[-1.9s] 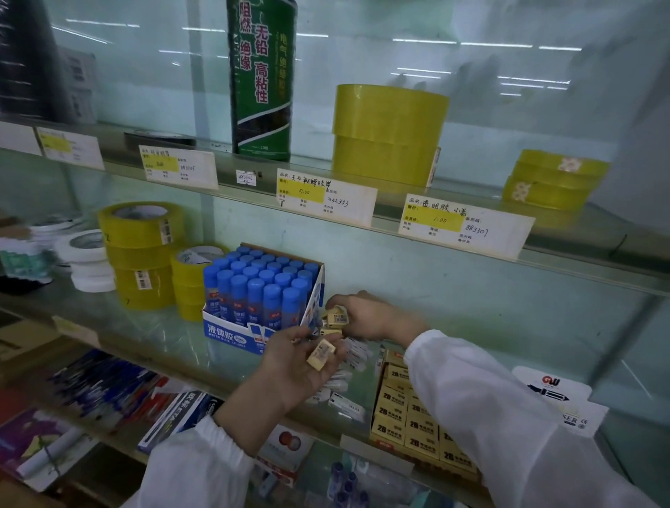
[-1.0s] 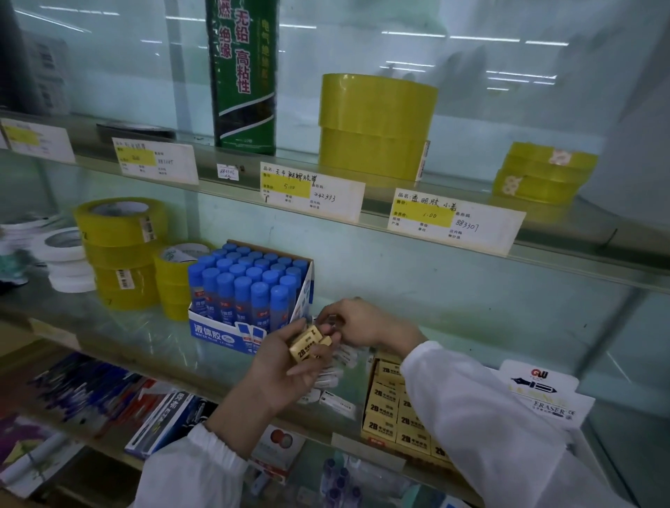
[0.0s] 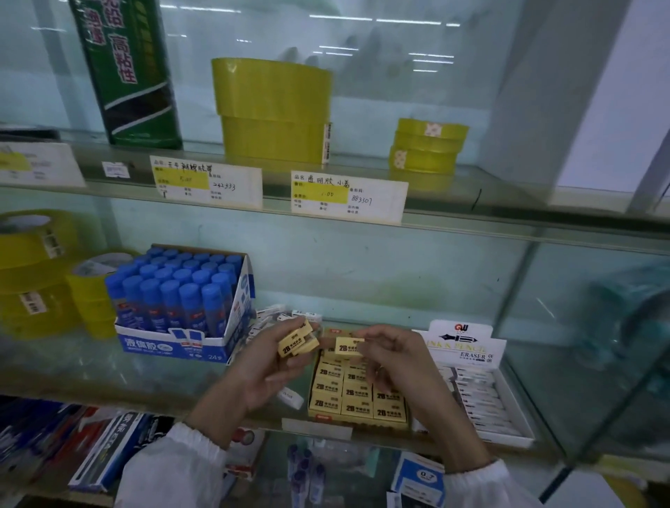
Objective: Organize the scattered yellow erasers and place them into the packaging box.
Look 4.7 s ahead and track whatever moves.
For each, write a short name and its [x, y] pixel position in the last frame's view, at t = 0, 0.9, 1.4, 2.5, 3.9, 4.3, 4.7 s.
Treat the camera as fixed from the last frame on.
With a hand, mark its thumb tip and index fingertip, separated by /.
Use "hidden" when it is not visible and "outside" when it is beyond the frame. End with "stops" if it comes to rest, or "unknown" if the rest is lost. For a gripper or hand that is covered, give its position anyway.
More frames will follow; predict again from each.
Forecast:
yellow 2B eraser: [349, 346] [336, 358] hidden hidden [330, 358] stops
handful of yellow 2B erasers: [298, 340] [295, 338] [299, 339] [314, 343] [319, 345] [327, 346] [331, 346]
left hand: [306, 322]/[321, 331] [297, 317]/[311, 325] [305, 330]/[314, 337] [313, 338]/[332, 340] [320, 354]/[325, 335] [322, 360]/[331, 344] [323, 350]/[330, 335]
right hand: [359, 347]/[353, 340] [342, 351]/[344, 354] [302, 343]/[301, 322] [368, 353]/[358, 350] [367, 336]/[353, 334] [373, 334]/[357, 335] [355, 334]/[339, 328]

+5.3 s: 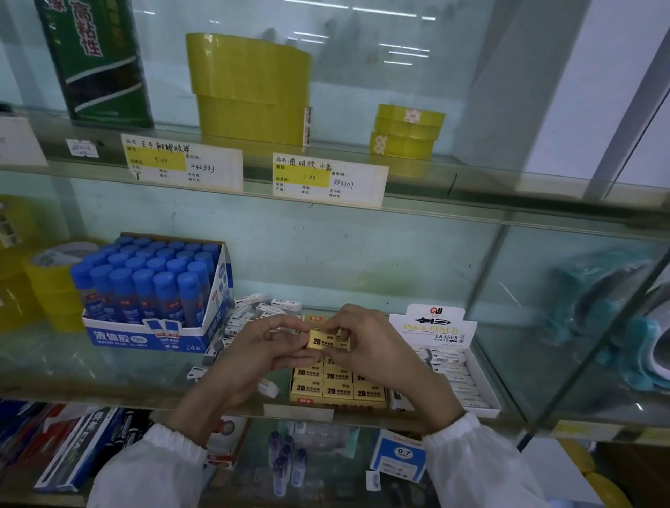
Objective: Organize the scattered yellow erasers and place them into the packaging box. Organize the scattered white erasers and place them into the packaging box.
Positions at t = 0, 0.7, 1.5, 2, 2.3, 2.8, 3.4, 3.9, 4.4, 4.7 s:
handful of yellow 2B erasers: [328, 340] [363, 349] hidden hidden hidden hidden hidden hidden hidden hidden
handful of white erasers: hidden hidden [241, 358] [241, 358] [242, 349] [237, 352] [220, 334] [220, 338] [304, 314] [369, 326]
left hand: [307, 339]/[312, 333] [297, 329]/[309, 331] [248, 322]/[252, 320] [223, 380]/[224, 361] [237, 385]/[222, 360] [224, 379]/[225, 354] [201, 313]/[210, 305] [192, 317]/[224, 328] [302, 287]/[326, 299] [380, 312]/[388, 317]
right hand: [322, 348]/[317, 326] [377, 339]/[361, 346] [314, 333]/[304, 318] [234, 345]/[227, 313] [234, 345]/[234, 325] [255, 289]/[253, 287] [228, 365]/[237, 330] [234, 349]/[253, 340] [300, 328]/[313, 313] [383, 333]/[372, 304]

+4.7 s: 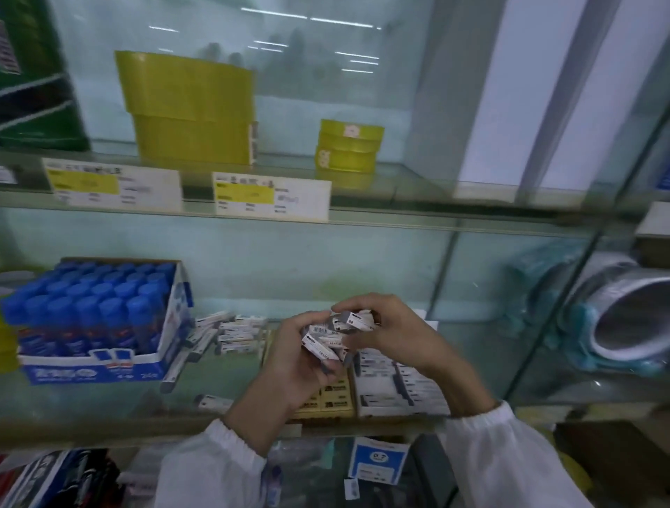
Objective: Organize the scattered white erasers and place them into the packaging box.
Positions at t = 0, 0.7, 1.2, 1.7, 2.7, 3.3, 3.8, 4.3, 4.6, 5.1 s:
white eraser: hidden [420, 342] [399, 366] [376, 382] hidden hidden hidden hidden hidden hidden
white eraser: hidden [353, 316] [352, 321] [352, 321] [384, 357] [376, 374] hidden hidden hidden hidden
left hand: [341, 321]/[349, 325] [342, 325]/[344, 320] [339, 327]/[343, 322] [340, 328]/[343, 321] [331, 327]/[341, 321] [326, 320]/[336, 319] [295, 306]/[334, 319] [318, 312]/[337, 318] [329, 342]/[331, 323] [328, 343]/[332, 321]
right hand: [345, 341]/[333, 313] [402, 342]/[395, 321] [391, 368]/[393, 356] [378, 372]/[369, 368] [396, 342]/[390, 343] [386, 361]/[388, 365] [354, 340]/[361, 328] [336, 323]/[334, 317] [394, 372]/[389, 356] [387, 387]/[379, 373]

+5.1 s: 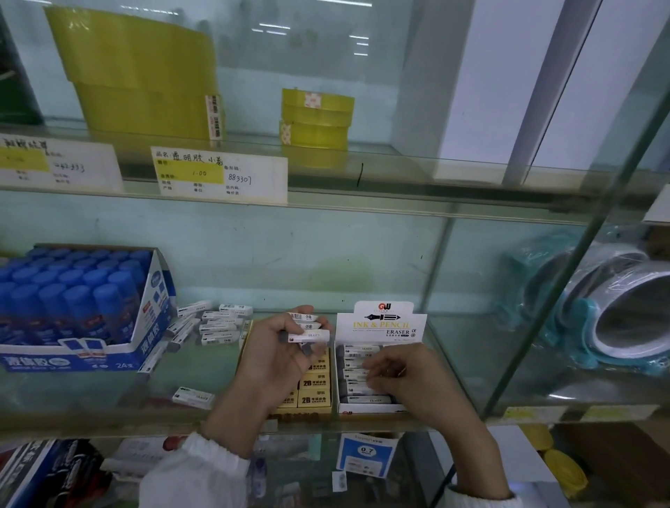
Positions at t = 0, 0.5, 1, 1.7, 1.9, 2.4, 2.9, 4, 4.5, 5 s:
handful of white erasers: [307, 330] [308, 330] [307, 326] [307, 329] [309, 329] [305, 330] [307, 328] [315, 338] [317, 354] [311, 334]
left hand: [308, 336]/[315, 313] [318, 325]/[323, 313] [308, 300]/[322, 310] [296, 298]/[319, 311] [290, 300]/[319, 311] [299, 309]/[328, 320] [291, 305]/[321, 310] [326, 314]/[337, 316] [334, 319]/[347, 325] [320, 338]/[320, 311]
right hand: [371, 383]/[361, 369] [323, 342]/[326, 322] [330, 340]/[333, 333] [369, 366]/[359, 358] [367, 365]/[357, 358] [311, 327]/[311, 316] [352, 333]/[359, 333] [374, 357]/[357, 358] [358, 329]/[356, 328] [382, 344]/[387, 345]

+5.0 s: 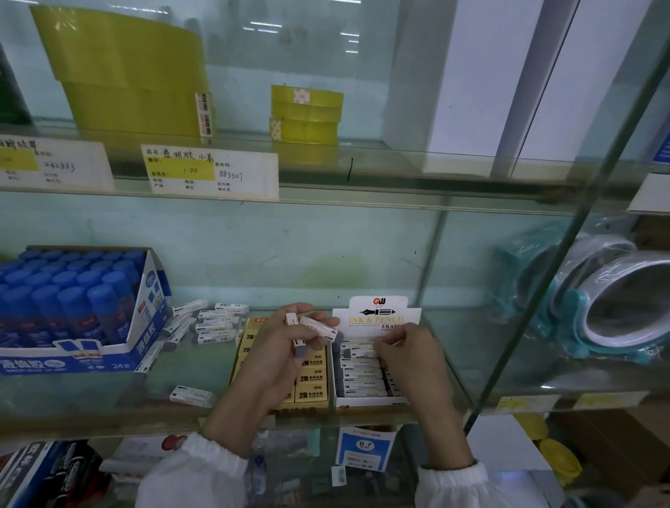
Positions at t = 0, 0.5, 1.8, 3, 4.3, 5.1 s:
handful of white erasers: [307, 330] [306, 330] [319, 339] [407, 354] hidden hidden
handful of white erasers: [219, 323] [219, 323] [219, 323] [219, 323] [219, 323] [188, 324]
left hand: [316, 334]/[316, 307] [335, 324]/[328, 309] [325, 335]/[332, 313] [315, 309]/[334, 311] [177, 364]/[197, 351] [174, 337]/[175, 339]
right hand: [378, 338]/[382, 339] [378, 322]/[375, 325] [396, 369]/[391, 376] [412, 343]/[407, 340] [228, 336]/[225, 299] [199, 356]/[207, 316]

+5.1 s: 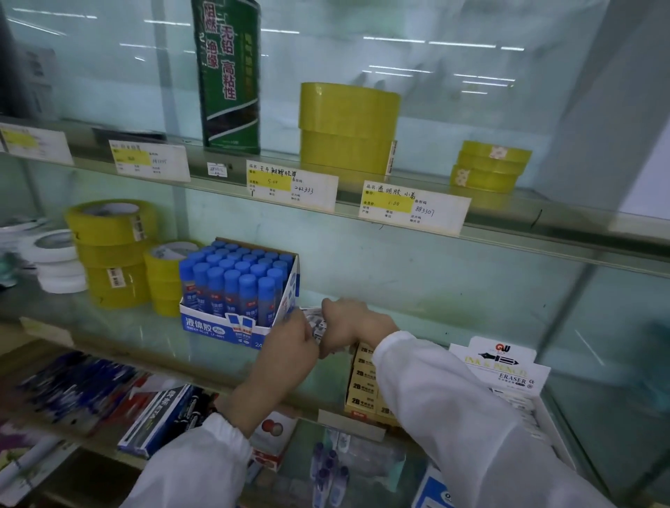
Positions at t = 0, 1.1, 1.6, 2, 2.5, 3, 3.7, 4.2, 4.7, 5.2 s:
handful of white erasers: [314, 325] [455, 377] [436, 362] [419, 358] [427, 360] [432, 368] [434, 371] [433, 371] [432, 374] [419, 368]
white eraser: hidden hidden hidden [484, 379] [523, 405] [518, 414] hidden hidden hidden hidden
white eraser: hidden hidden hidden hidden hidden hidden [452, 370] [453, 366] [527, 398] [516, 404]
left hand: [306, 332]/[306, 334] [460, 362]/[479, 354] [442, 340]/[441, 326] [429, 335]/[422, 320] [445, 343]/[438, 330] [453, 351]/[449, 340] [461, 352]/[447, 349] [461, 347]/[457, 356] [440, 374]/[444, 357] [427, 351]/[442, 342]
right hand: [318, 355]/[328, 322] [471, 366]/[473, 351] [458, 375]/[454, 374] [503, 379]/[501, 375] [547, 394]/[541, 388] [545, 416]/[538, 408] [458, 396]/[456, 353] [455, 375]/[454, 346] [539, 384]/[541, 385] [540, 393]/[535, 388]

